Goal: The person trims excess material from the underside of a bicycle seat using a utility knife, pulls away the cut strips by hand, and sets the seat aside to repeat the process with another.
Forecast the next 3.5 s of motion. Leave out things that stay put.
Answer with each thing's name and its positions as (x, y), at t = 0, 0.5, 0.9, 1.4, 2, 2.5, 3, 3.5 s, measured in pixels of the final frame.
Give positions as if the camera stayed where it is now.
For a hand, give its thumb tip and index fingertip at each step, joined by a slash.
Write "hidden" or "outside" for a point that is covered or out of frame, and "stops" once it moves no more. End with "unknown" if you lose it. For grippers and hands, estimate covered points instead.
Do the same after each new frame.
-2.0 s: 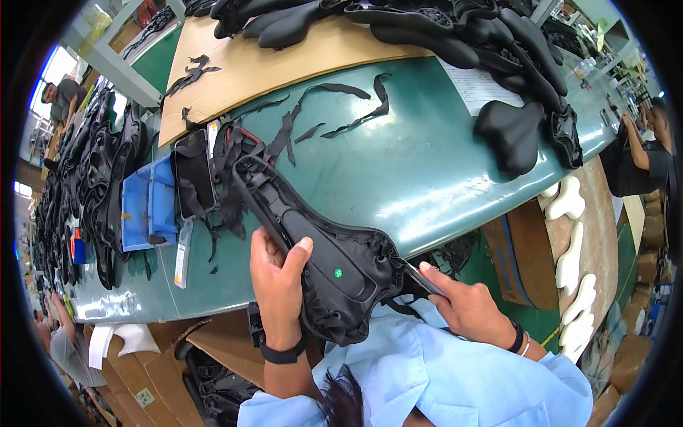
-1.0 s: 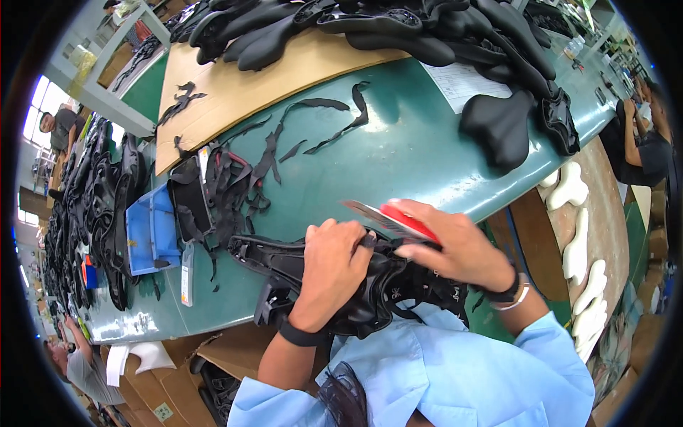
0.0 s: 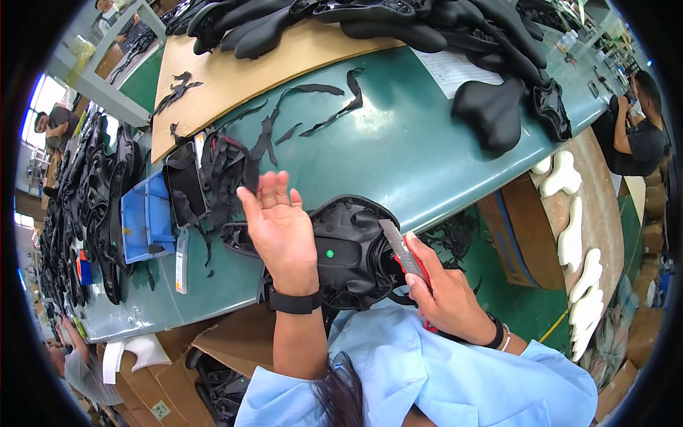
red utility knife: (408, 263) (413, 235) (382, 221) (399, 272) (330, 218) (329, 160) (372, 208) (389, 216)
black bicycle seat with green sticker: (329, 252) (304, 255) (303, 257) (316, 271) (303, 254) (340, 246) (331, 236) (333, 241)
black trim strip: hidden hidden hidden hidden hidden (330, 182) (293, 172) hidden
left hand: (230, 192)/(255, 177) (295, 254)/(283, 233) (293, 253)/(282, 234) (312, 272)/(280, 260) (278, 255)/(280, 238) (330, 190)/(317, 189) (303, 174)/(304, 192) (264, 266)/(273, 263)
right hand: (411, 280)/(412, 235) (423, 247)/(413, 212) (395, 234)/(372, 199) (406, 294)/(397, 246) (335, 257)/(328, 207) (334, 189)/(321, 148) (393, 226)/(365, 188) (388, 235)/(387, 210)

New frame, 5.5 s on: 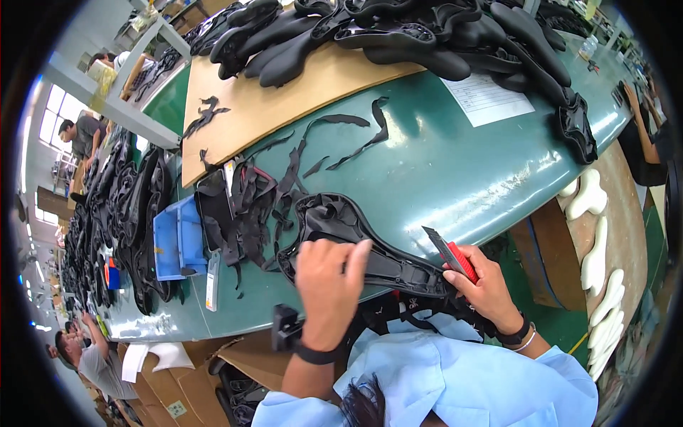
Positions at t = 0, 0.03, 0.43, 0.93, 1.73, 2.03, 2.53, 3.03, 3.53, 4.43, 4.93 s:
red utility knife: (454, 257) (454, 257) (443, 240) (365, 233) (396, 244) (439, 277) (449, 291) (441, 287) (455, 251) (430, 247) (431, 261)
black bicycle seat with green sticker: (363, 251) (365, 251) (363, 255) (353, 253) (360, 254) (352, 253) (353, 256) (349, 253) (378, 229) (376, 216) (380, 221)
left hand: (360, 246)/(347, 249) (373, 248)/(358, 252) (376, 245)/(353, 243) (368, 254)/(363, 254) (369, 248)/(363, 251) (350, 248)/(346, 252) (371, 282)/(369, 277) (370, 272)/(368, 269) (400, 238)/(394, 234) (406, 183)/(403, 191) (351, 209)/(338, 183)
right hand: (450, 272)/(452, 247) (449, 273)/(451, 249) (445, 255)/(443, 224) (385, 252)/(367, 210) (417, 255)/(389, 227) (458, 295)/(428, 264) (455, 298)/(422, 281) (471, 299)/(421, 285) (457, 256)/(462, 212) (432, 255)/(435, 212) (449, 278)/(426, 238)

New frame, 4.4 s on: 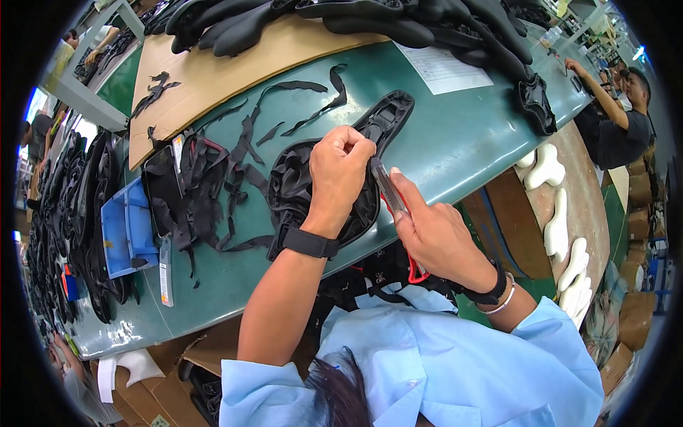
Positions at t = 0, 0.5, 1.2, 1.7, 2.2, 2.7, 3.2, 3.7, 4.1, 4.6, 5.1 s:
red utility knife: (397, 209) (399, 224) (397, 223) (334, 182) (368, 183) (405, 221) (396, 233) (387, 233) (399, 231) (375, 243) (396, 266)
black bicycle seat with green sticker: (336, 179) (340, 185) (312, 220) (300, 230) (311, 247) (314, 246) (306, 250) (305, 241) (293, 275) (297, 279) (295, 292)
black trim strip: hidden hidden hidden hidden (337, 225) (308, 214) (348, 227) (312, 123) (314, 117) stops
left hand: (366, 144)/(363, 154) (309, 174)/(293, 149) (275, 244)/(267, 228) (278, 270)/(272, 262) (348, 221)/(334, 222) (320, 208)/(325, 219) (351, 214)/(329, 222) (317, 156)/(303, 146) (274, 266)/(263, 241) (283, 272)/(265, 258) (282, 290)/(258, 283)
right hand: (400, 217)/(399, 173) (420, 241)/(392, 200) (415, 246)/(378, 215) (344, 215)/(317, 166) (375, 204)/(355, 155) (423, 242)/(381, 212) (422, 248)/(389, 211) (404, 252)/(389, 210) (407, 241)/(398, 200) (398, 261)/(372, 227) (400, 278)/(399, 221)

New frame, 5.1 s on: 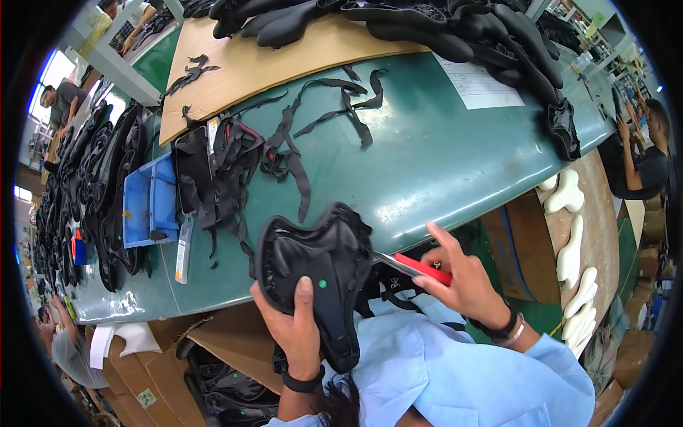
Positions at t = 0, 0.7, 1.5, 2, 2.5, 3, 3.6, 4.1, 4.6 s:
red utility knife: (418, 270) (345, 209) (344, 158) (366, 201) (414, 262) (464, 196) (450, 202) (455, 186) (450, 219)
black bicycle seat with green sticker: (320, 282) (299, 258) (349, 248) (339, 250) (343, 251) (106, 129) hidden hidden hidden
black bicycle seat: (285, 27) (285, 27) (285, 27) (285, 27) (285, 27) (285, 27) (289, 24) (296, 122) (364, 225)
black trim strip: hidden hidden (331, 194) (300, 185) hidden hidden hidden hidden hidden
left hand: (306, 279)/(280, 270) (286, 240)/(262, 231) (338, 200)/(324, 204) (322, 195)/(317, 214) (200, 197)/(218, 185) (114, 185)/(127, 179) (262, 46)/(267, 25) (215, 87)/(229, 100) (350, 207)/(345, 202)
right hand: (420, 283)/(427, 227) (358, 214)/(341, 188) (339, 194)/(340, 173) (394, 217)/(358, 179) (425, 281)/(411, 238) (453, 207)/(453, 193) (441, 206)/(440, 197) (444, 190)/(440, 183) (439, 242)/(444, 204)

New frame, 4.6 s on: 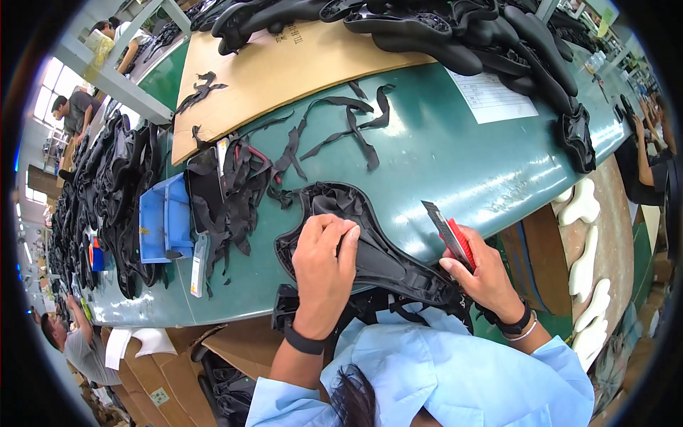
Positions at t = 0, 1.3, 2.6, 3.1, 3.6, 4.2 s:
red utility knife: (455, 241) (420, 240) (413, 244) (413, 269) (452, 300) (388, 278)
black bicycle seat: (365, 251) (366, 252) (365, 254) (363, 257) (360, 260) (344, 247)
left hand: (353, 231)/(348, 226) (369, 232)/(360, 230) (373, 237)/(363, 238) unknown
right hand: (442, 264)/(449, 226) (429, 256)/(414, 216) (420, 255)/(401, 217) (430, 294)/(414, 252) (455, 315)/(449, 281) (413, 286)/(362, 281)

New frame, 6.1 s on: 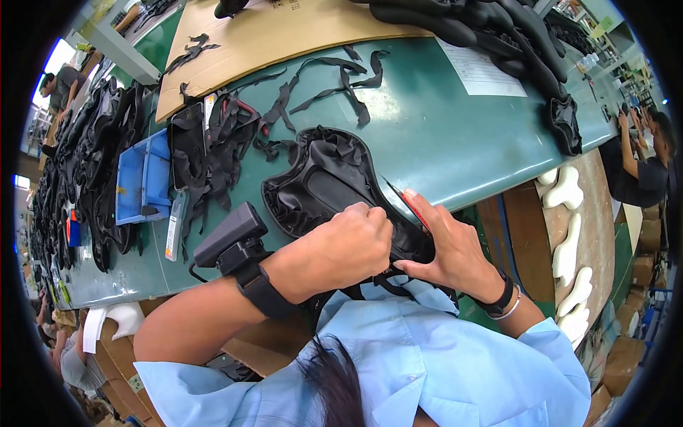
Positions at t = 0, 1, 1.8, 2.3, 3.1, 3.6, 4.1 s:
red utility knife: (412, 209) (422, 219) (405, 189) (415, 200) (412, 237) (394, 250) (414, 220)
black bicycle seat: (339, 194) (333, 207) (320, 233) (319, 222) (325, 226) (321, 218) (299, 238)
black trim strip: hidden hidden (320, 219) (305, 182) (342, 177) (269, 126) hidden
left hand: (364, 250)/(356, 244) (313, 198)/(290, 158) (336, 208)/(320, 217) (285, 176)/(274, 204) (335, 161)/(324, 183) (243, 130)/(255, 108) (290, 239)/(275, 214)
right hand: (403, 265)/(409, 190) (392, 242)/(411, 190) (414, 204)/(397, 166) (437, 220)/(391, 188) (427, 264)/(414, 213) (397, 268)/(403, 218) (421, 236)/(414, 198)

